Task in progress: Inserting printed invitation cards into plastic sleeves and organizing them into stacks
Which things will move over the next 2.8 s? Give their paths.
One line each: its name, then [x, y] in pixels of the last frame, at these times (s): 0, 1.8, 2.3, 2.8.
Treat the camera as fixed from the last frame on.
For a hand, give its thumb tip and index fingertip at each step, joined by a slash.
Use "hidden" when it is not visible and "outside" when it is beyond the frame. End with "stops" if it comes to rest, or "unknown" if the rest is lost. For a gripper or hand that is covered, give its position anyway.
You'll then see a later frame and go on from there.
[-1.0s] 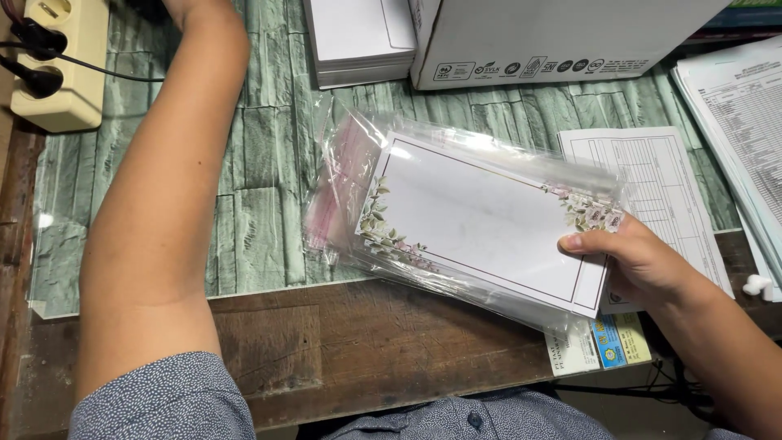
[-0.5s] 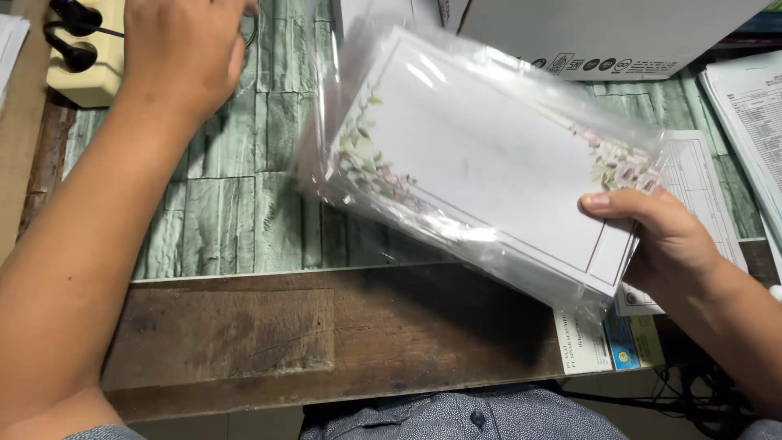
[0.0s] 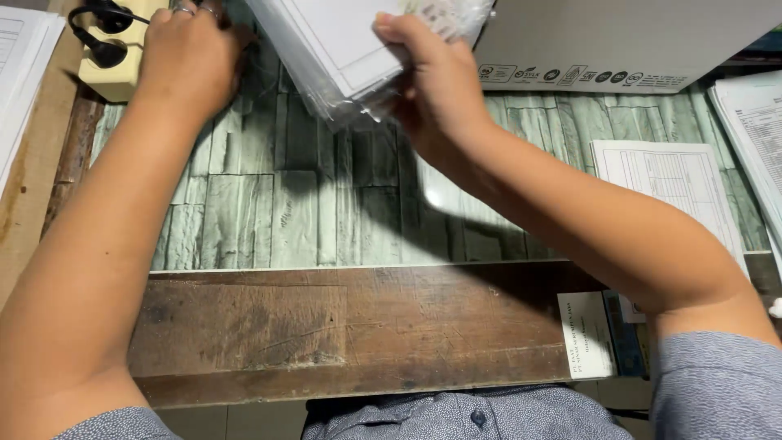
stack of floral invitation cards in plastic sleeves: [360, 31] [296, 33] stops
left hand: [238, 51]/[235, 47] outside/[278, 25] unknown
right hand: [378, 26]/[389, 31] [296, 37]/[306, 53] [305, 115]/[290, 125] [322, 89]/[298, 45]

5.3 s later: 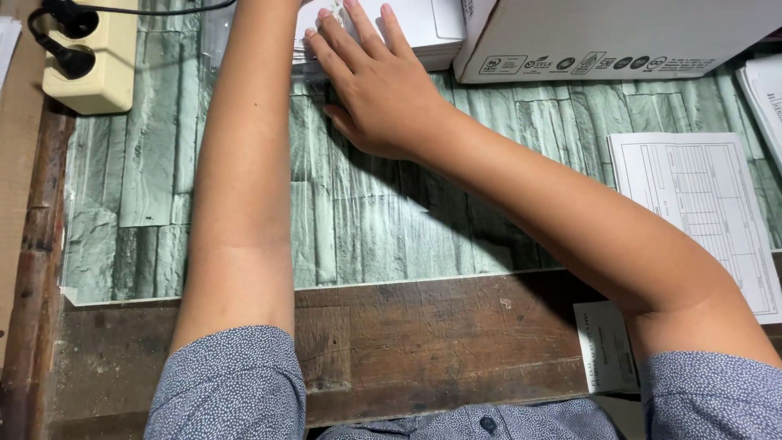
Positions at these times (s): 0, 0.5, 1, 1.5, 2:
stack of floral invitation cards in plastic sleeves: [305, 18] [287, 16] [285, 18] [272, 14] [269, 19]
right hand: [327, 108]/[308, 35] [317, 99]/[311, 49] [326, 85]/[304, 4] [314, 66]/[312, 20] [317, 71]/[311, 23]

